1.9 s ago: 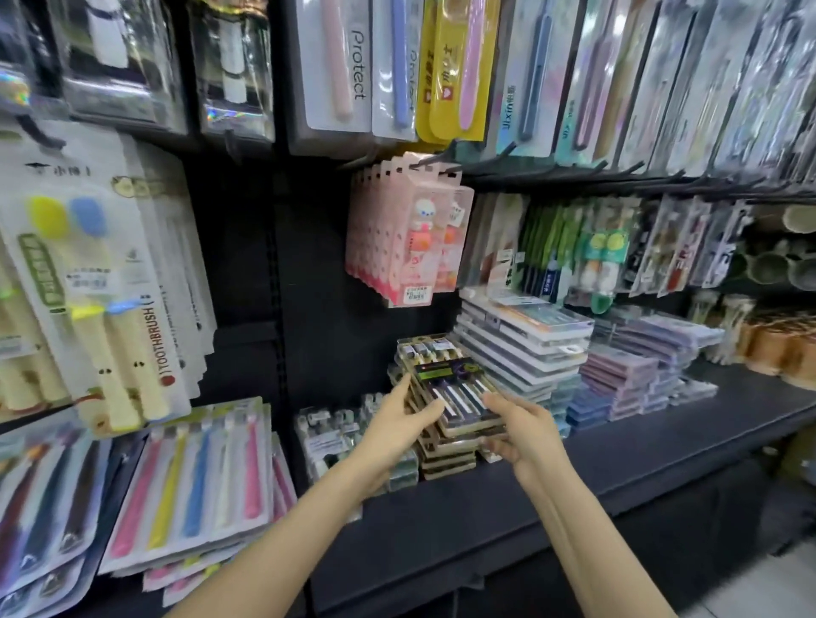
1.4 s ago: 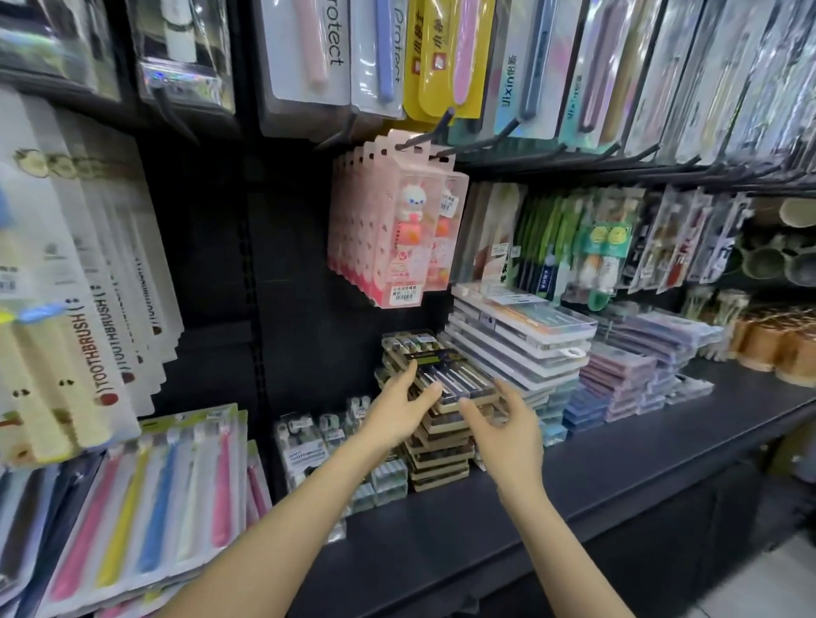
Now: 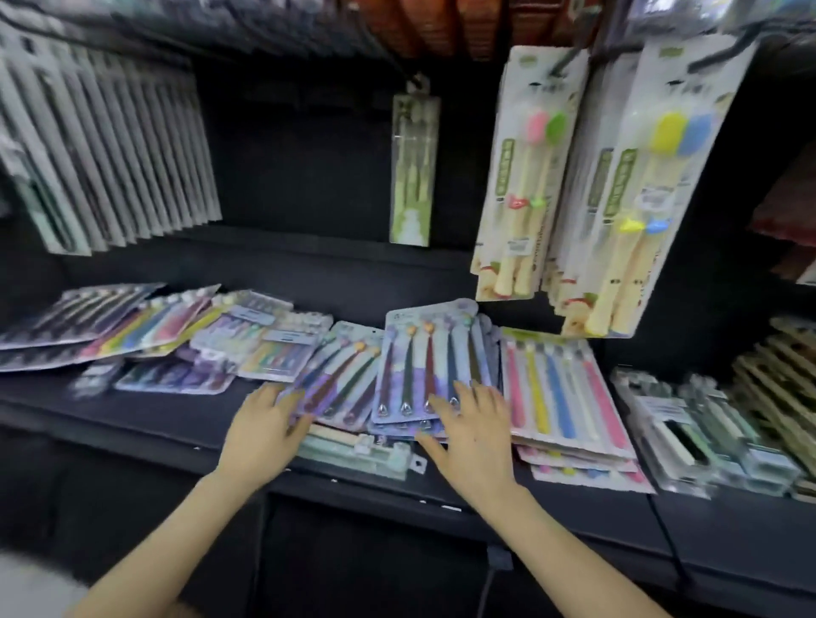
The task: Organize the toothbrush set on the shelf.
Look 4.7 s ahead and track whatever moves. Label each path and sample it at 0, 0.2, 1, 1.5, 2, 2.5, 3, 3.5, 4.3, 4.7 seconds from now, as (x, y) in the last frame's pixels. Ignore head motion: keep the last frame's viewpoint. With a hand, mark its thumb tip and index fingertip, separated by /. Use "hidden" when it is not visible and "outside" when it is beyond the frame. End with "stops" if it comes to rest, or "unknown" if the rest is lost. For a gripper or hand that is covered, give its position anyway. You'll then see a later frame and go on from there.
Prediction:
clear case of pastel toothbrushes: (286, 347) (286, 347) (286, 347) (284, 329) (331, 344) (327, 346) (301, 344) (413, 450) (699, 582) outside
clear case of pastel toothbrushes: (240, 325) (240, 325) (240, 325) (240, 325) (247, 321) (266, 330) (257, 345) (268, 476) (654, 585) outside
left hand: (307, 418)/(299, 397) (289, 410)/(274, 382) (269, 354)/(241, 355) (255, 351)/(230, 334) (237, 341)/(212, 338) (244, 326)/(234, 341) (250, 351)/(247, 363) (252, 427)/(267, 444) (606, 483)/(596, 486) outside
right hand: (419, 427)/(440, 415) (418, 400)/(448, 395) (301, 376)/(322, 364) (281, 342)/(315, 315) (334, 357)/(356, 315) (335, 363)/(341, 327) (308, 369)/(316, 331) (462, 459)/(446, 419) (785, 614)/(711, 493) outside

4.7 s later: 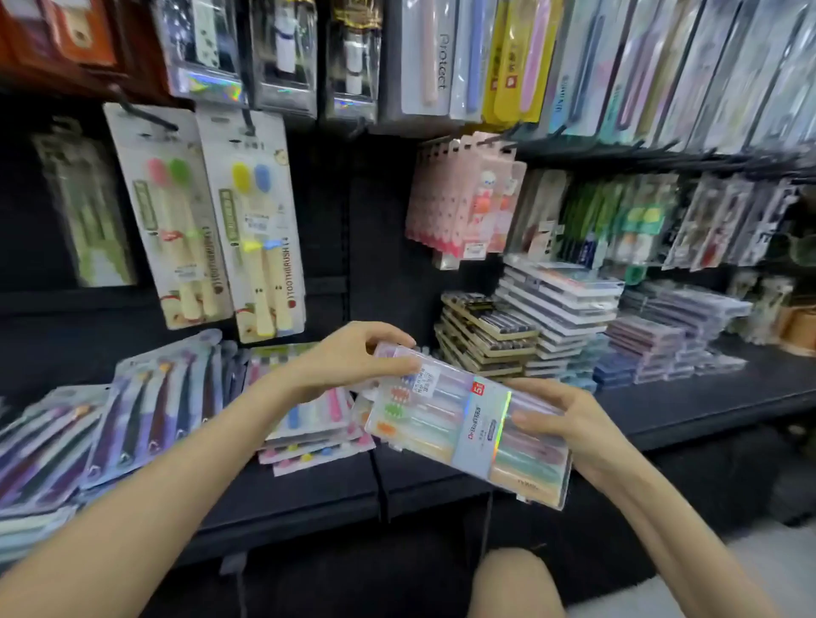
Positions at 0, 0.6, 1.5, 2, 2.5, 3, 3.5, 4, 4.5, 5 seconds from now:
clear case of pastel toothbrushes: (472, 427) (612, 295) (587, 251) (579, 247) (573, 250) stops
clear case of pastel toothbrushes: (459, 437) (601, 307) (578, 261) (572, 257) (567, 263) stops
purple five-pack of dark toothbrushes: (45, 446) (45, 446) (45, 446) (45, 446) (45, 446) (45, 446) (45, 446) (57, 451) outside outside
left hand: (423, 360)/(422, 346) (495, 317)/(489, 292) (519, 331)/(505, 312) (521, 330)/(500, 312) (505, 330)/(494, 308) (351, 396)/(342, 382) (35, 509)/(3, 509) (2, 471)/outside outside outside
right hand: (512, 426)/(501, 389) (650, 294)/(647, 302) (617, 242)/(623, 248) (624, 249)/(642, 247) (639, 236)/(668, 246) (441, 339)/(452, 328) (184, 435)/(212, 431) (146, 433)/(197, 407) (161, 424)/(197, 389) (127, 435)/(171, 402)

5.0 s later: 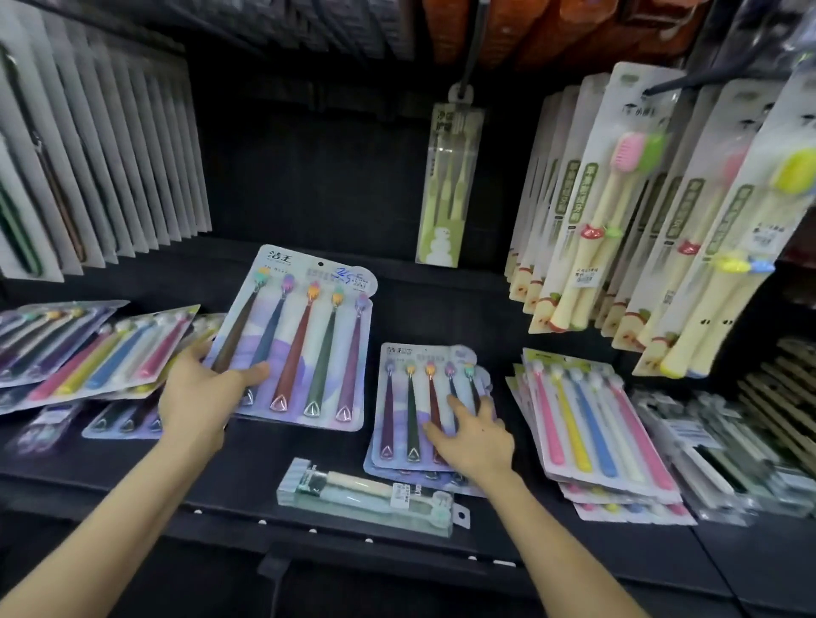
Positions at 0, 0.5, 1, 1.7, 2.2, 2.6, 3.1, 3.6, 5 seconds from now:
purple five-pack of dark toothbrushes: (297, 338) (402, 372) (426, 391) stops
slim clear green toothbrush box: (367, 497) (367, 497) (373, 491) (489, 511) (588, 473) (784, 505) (769, 441) (778, 437) hidden
left hand: (280, 361)/(230, 346) (375, 390)/(347, 381) (354, 481)/(332, 449) (470, 603)/(452, 512) (603, 499)/(591, 443) (803, 535)/(781, 476) (661, 434)/(615, 397) (666, 426)/(618, 392) (230, 389)/(216, 375)
right hand: (425, 417)/(450, 390) (480, 379)/(475, 367) (430, 477)/(444, 469) (550, 516)/(567, 471) (603, 503)/(619, 463) outside/(815, 522) (805, 450)/(811, 450) (812, 483)/outside (240, 408)/(267, 401)

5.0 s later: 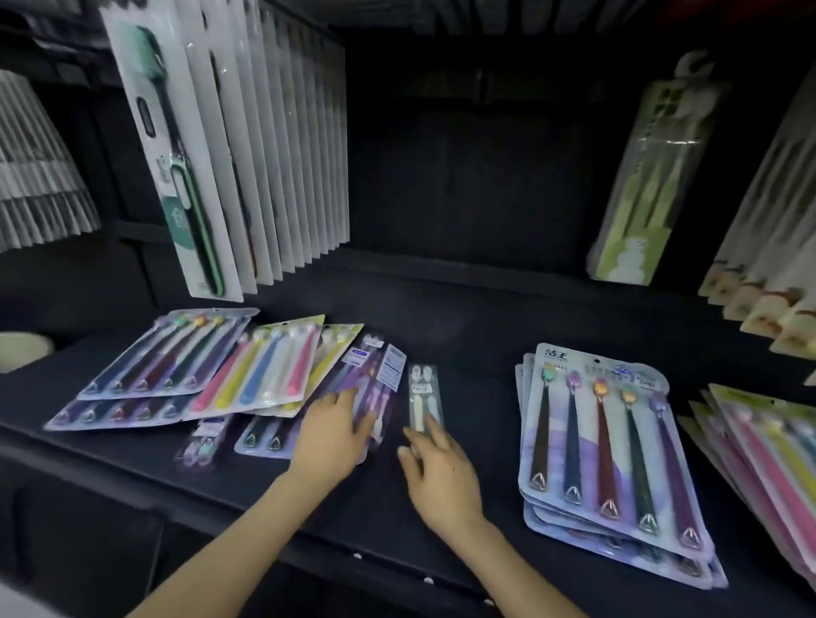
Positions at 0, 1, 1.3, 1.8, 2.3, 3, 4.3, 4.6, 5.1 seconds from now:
slim clear green toothbrush box: (425, 408) outside outside outside outside outside hidden hidden hidden
slim purple toothbrush box: (377, 392) (661, 464) outside outside outside (635, 516) (445, 413) (448, 465) (448, 465)
yellow-topped five-pack of bright toothbrushes: (259, 367) (259, 367) (259, 367) (259, 367) (259, 367) (259, 367) (252, 363) (222, 357) (220, 362)
left hand: (370, 415)/(353, 397) (602, 514)/(599, 455) outside outside outside (471, 457)/(472, 434) (275, 411)/(279, 378) (232, 408)/(233, 388) (229, 436)/(235, 402)
right hand: (392, 443)/(404, 429) outside outside outside outside (657, 555)/(656, 504) (410, 472)/(429, 445) (325, 390)/(347, 361) (336, 394)/(351, 366)

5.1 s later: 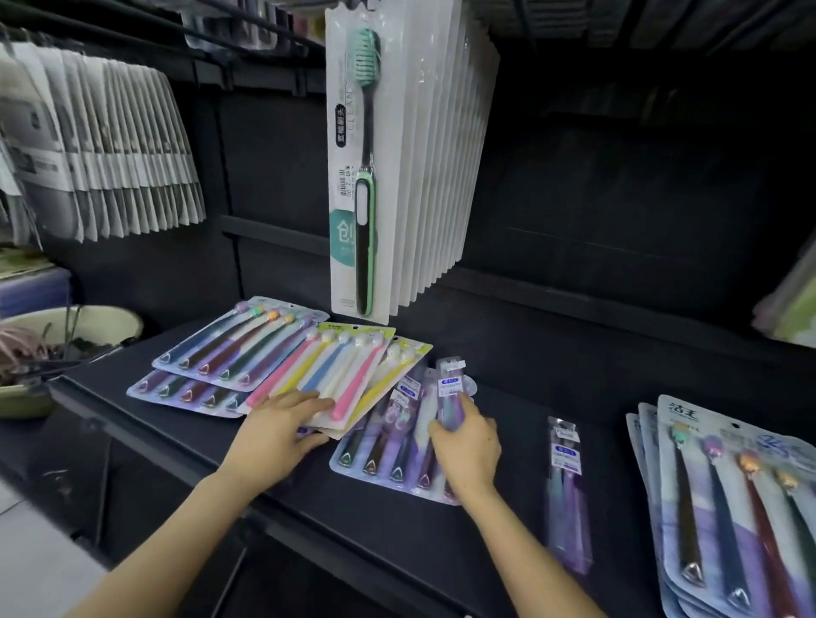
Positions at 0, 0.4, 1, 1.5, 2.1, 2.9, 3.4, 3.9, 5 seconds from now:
slim purple toothbrush box: (450, 401) (564, 458) (574, 476) stops
slim purple toothbrush box: (396, 410) (396, 410) (396, 410) (400, 398) (495, 472) (584, 418) (582, 448) (574, 445) (574, 445)
yellow-topped five-pack of bright toothbrushes: (325, 373) (322, 377) (322, 377) (323, 370) (323, 392) (331, 388) (331, 388) (348, 382) (387, 415)
yellow-topped five-pack of bright toothbrushes: (380, 380) (380, 380) (380, 380) (380, 380) (380, 380) (380, 380) (380, 380) (397, 403) (342, 378)
left hand: (323, 450)/(330, 413) (443, 477)/(447, 453) (393, 447)/(379, 425) (355, 448)/(347, 418) (436, 434)/(416, 388) (578, 443)/(553, 402) (604, 458)/(563, 431) (342, 417)/(308, 407) (322, 381)/(320, 375)
right hand: (435, 421)/(448, 391) (544, 492)/(573, 463) (509, 461)/(536, 444) (379, 408)/(405, 406) (548, 507)/(561, 439) (683, 472)/(684, 433) (713, 513)/(714, 488) (446, 456)/(450, 437) (407, 425)/(446, 404)

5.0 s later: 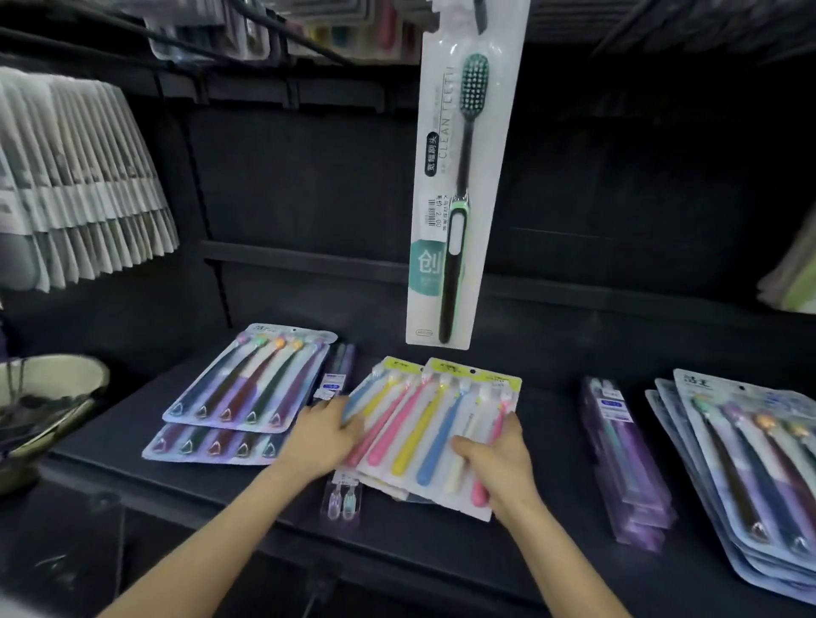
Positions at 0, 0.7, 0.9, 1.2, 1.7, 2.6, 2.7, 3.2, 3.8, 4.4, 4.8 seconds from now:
yellow-topped five-pack of bright toothbrushes: (440, 433) (423, 431) (423, 431) (423, 431) (423, 431) (423, 431) (423, 431) (423, 431) (423, 431) (423, 431) (441, 434)
yellow-topped five-pack of bright toothbrushes: (379, 401) (356, 404) (356, 404) (356, 404) (356, 404) (356, 404) (356, 404) (356, 404) (356, 404) (356, 404) (373, 400)
purple five-pack of dark toothbrushes: (252, 376) (256, 375) (259, 368) (263, 366) (327, 394) (598, 518) (671, 542) outside (804, 481) outside outside
purple five-pack of dark toothbrushes: (217, 442) (217, 442) (217, 442) (237, 445) (236, 418) (344, 550) (423, 577) (636, 511) (672, 482) (795, 466) (810, 465)
left hand: (368, 410)/(350, 400) (206, 391)/(190, 397) (210, 394)/(192, 379) (209, 399)/(175, 377) (224, 430)/(217, 409) (278, 544)/(284, 469) (346, 567)/(353, 496) (563, 505)/(562, 445) (589, 478)/(597, 436) (540, 475)/(529, 443) (413, 443)/(379, 419)
right hand: (457, 439)/(487, 410) (256, 391)/(305, 375) (260, 396)/(307, 369) (272, 397)/(334, 348) (371, 406)/(400, 371) (725, 597)/(739, 514) outside outside outside outside (755, 483)/(767, 476)

